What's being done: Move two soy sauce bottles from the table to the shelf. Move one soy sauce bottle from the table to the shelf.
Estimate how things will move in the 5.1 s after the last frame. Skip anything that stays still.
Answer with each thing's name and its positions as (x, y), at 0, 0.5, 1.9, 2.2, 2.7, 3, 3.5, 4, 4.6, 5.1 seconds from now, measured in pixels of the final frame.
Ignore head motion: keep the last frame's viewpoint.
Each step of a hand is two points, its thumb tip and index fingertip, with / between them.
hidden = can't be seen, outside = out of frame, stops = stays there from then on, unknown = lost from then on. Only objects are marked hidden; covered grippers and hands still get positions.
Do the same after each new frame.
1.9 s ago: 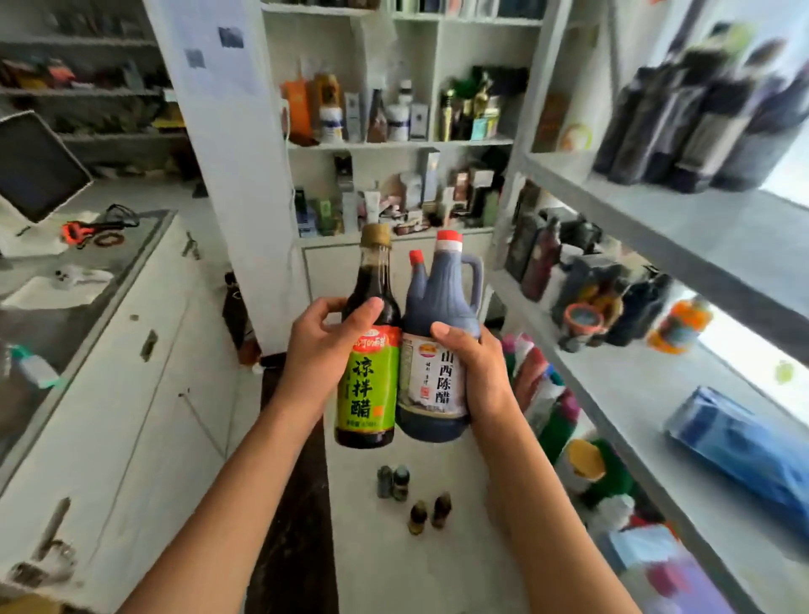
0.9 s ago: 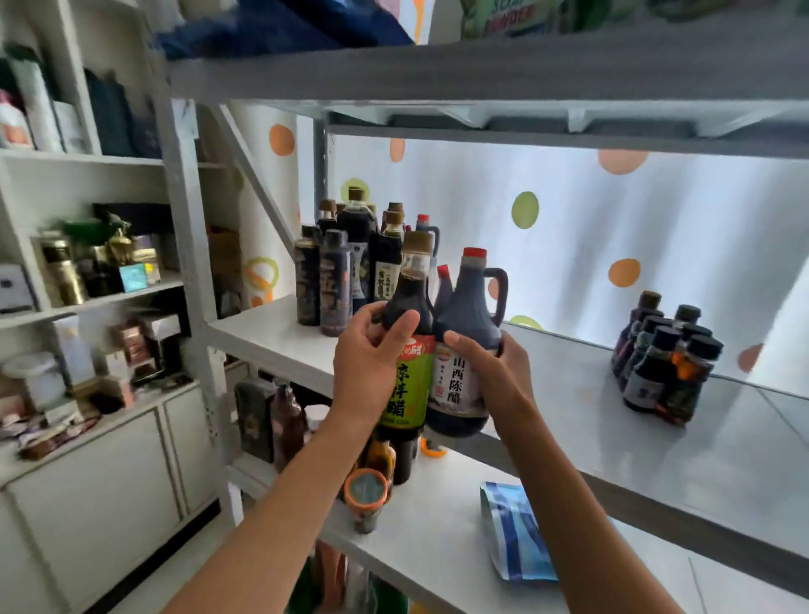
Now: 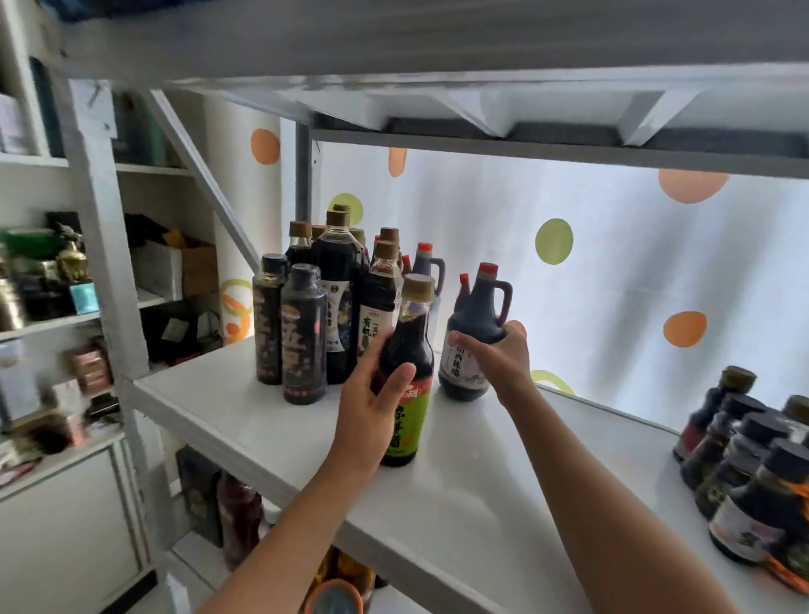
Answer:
dark bottle with green label: (404, 380) (404, 378) (431, 333) (428, 325) stops
dark vinegar jug with red cap and handle: (473, 339) (467, 322) (470, 316) stops
left hand: (411, 364)/(403, 330) (407, 411)/(393, 369) (393, 396)/(406, 372) (380, 391)/(396, 371) (401, 424)/(401, 426) (414, 492)/(415, 462) outside unknown
right hand: (454, 336)/(480, 331) (448, 320)/(473, 313) (431, 371)/(432, 362) (429, 362)/(427, 354) (451, 443)/(461, 407) (439, 520)/(450, 454) outside unknown

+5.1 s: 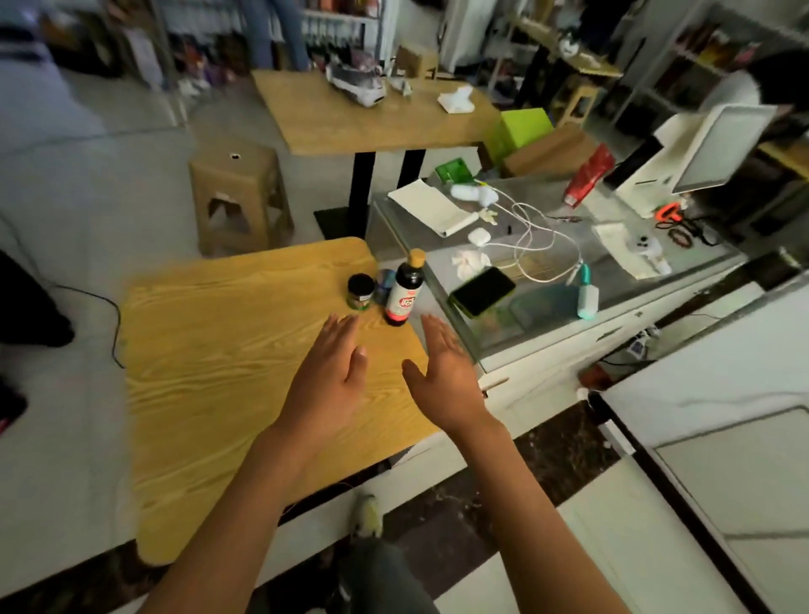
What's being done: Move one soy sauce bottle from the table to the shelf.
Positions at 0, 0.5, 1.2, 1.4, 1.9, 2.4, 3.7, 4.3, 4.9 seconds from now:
soy sauce bottle with white and red label: (404, 291) (402, 287) (405, 329) (421, 374) (647, 590) outside hidden hidden hidden
left hand: (361, 343)/(358, 308) (363, 280)/(356, 262) (355, 299)/(357, 286) (376, 352)/(386, 346) outside/(620, 556) outside unknown
right hand: (405, 359)/(426, 309) (415, 264)/(425, 241) (416, 318)/(429, 301) (437, 362)/(457, 347) (730, 602)/(797, 611) unknown

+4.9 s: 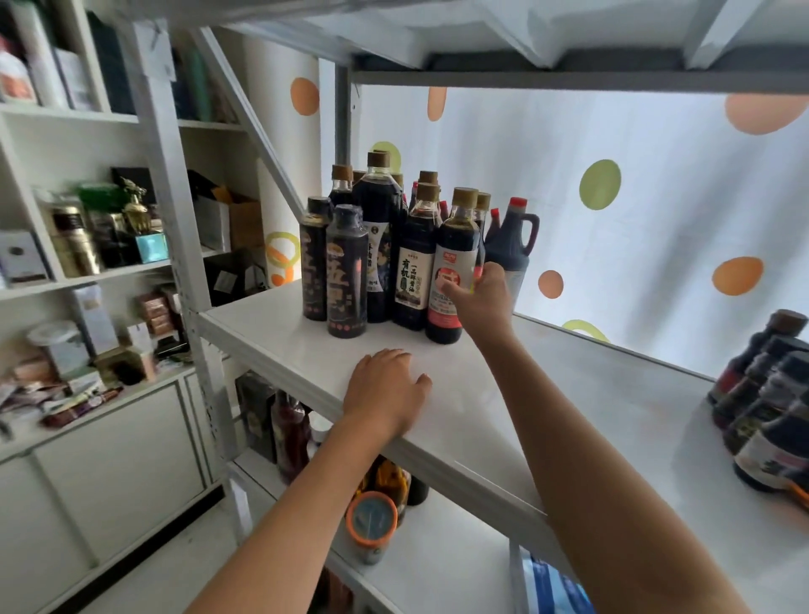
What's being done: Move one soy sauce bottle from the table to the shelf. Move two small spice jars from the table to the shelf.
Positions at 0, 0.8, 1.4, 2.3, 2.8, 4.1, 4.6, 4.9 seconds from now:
left hand: (427, 369)/(407, 345) (396, 480)/(384, 426) outside unknown
right hand: (440, 279)/(470, 272) (454, 490)/(450, 445) outside unknown

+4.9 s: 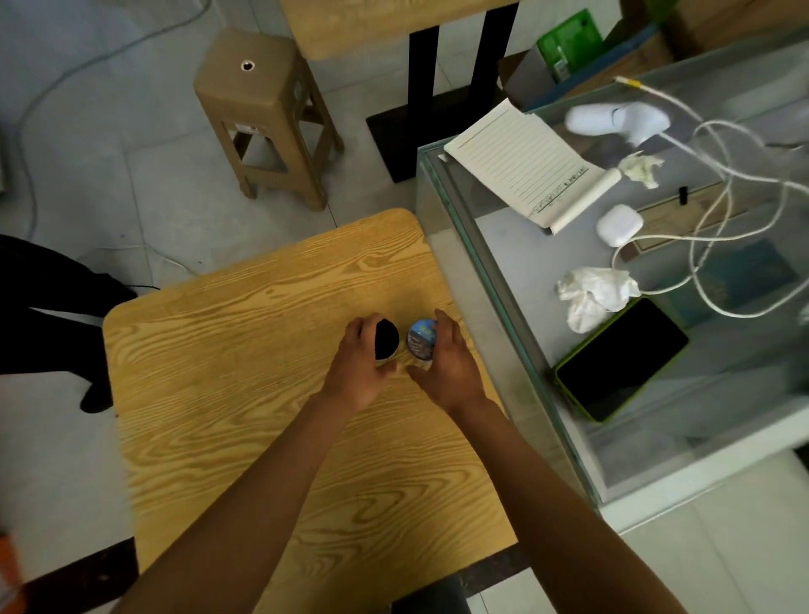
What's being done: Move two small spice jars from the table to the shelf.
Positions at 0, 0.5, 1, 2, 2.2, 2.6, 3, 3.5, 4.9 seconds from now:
green spice jar with black lid: (383, 339) (369, 346) (349, 392) outside hidden hidden hidden hidden hidden
blue spice jar: (423, 339) (427, 359) (424, 396) outside hidden hidden hidden hidden hidden
left hand: (396, 367)/(378, 317) (383, 353)/(356, 325) (345, 376)/(352, 351) outside unknown
right hand: (409, 371)/(437, 315) (411, 369)/(445, 342) (435, 390)/(423, 351) unknown

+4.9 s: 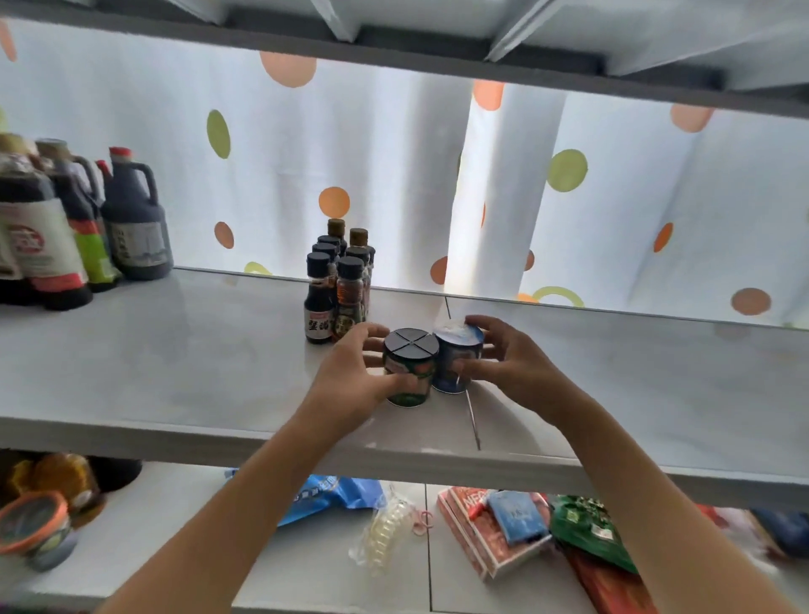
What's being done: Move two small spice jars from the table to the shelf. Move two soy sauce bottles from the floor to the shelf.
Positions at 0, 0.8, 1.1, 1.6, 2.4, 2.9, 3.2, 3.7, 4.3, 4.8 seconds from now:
green spice jar with black lid: (410, 366) (417, 289) (408, 282) (406, 282) (406, 282) (406, 282) (406, 282) hidden hidden hidden
blue spice jar: (456, 356) (452, 301) (442, 288) (440, 287) (440, 287) (440, 287) (440, 287) hidden hidden hidden
left hand: (417, 380)/(390, 333) (426, 293)/(408, 285) (413, 289)/(404, 277) (391, 292)/(392, 295) (432, 403)/(427, 372) (400, 505)/(373, 455) outside unknown
right hand: (452, 365)/(461, 321) (443, 308)/(460, 285) (436, 294)/(446, 274) (437, 314)/(448, 291) (451, 394)/(458, 367) (423, 475)/(414, 418) outside/(324, 589) unknown

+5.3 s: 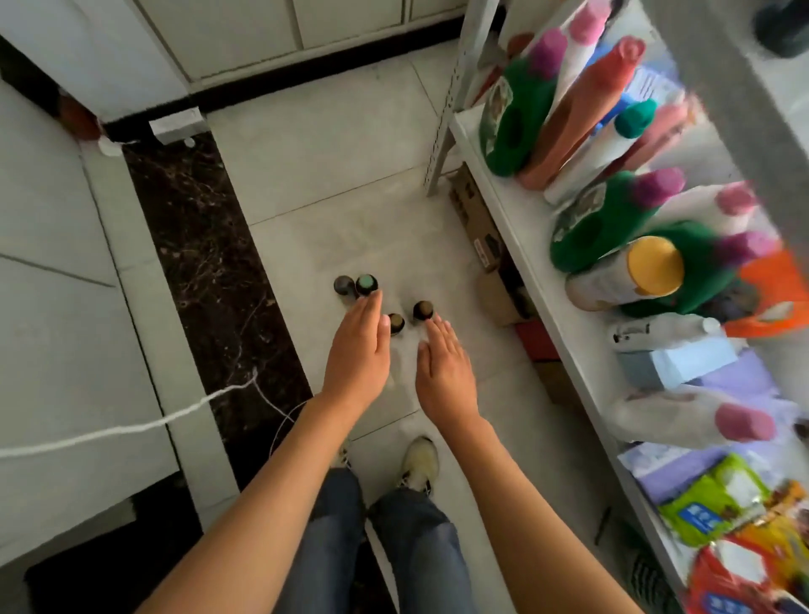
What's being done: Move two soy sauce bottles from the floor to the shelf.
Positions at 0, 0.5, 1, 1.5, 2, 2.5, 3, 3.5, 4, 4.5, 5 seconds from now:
dark bottle with red and yellow label: (396, 324) (396, 324) (396, 321) (392, 321) (378, 307) (378, 295) (405, 130) hidden hidden hidden hidden
amber bottle with dark red label: (421, 313) (421, 313) (421, 313) (414, 308) (417, 299) (422, 296) (518, 144) hidden hidden hidden hidden
left hand: (385, 315)/(375, 289) (392, 339)/(385, 321) (405, 331)/(391, 317) (398, 317)/(395, 311) (382, 292)/(382, 292) (396, 258)/(390, 270) outside unknown
right hand: (424, 341)/(428, 318) (421, 336)/(439, 324) (414, 322)/(420, 303) (404, 310)/(410, 301) (410, 286)/(418, 282) (417, 270)/(422, 269) outside/(520, 8) unknown

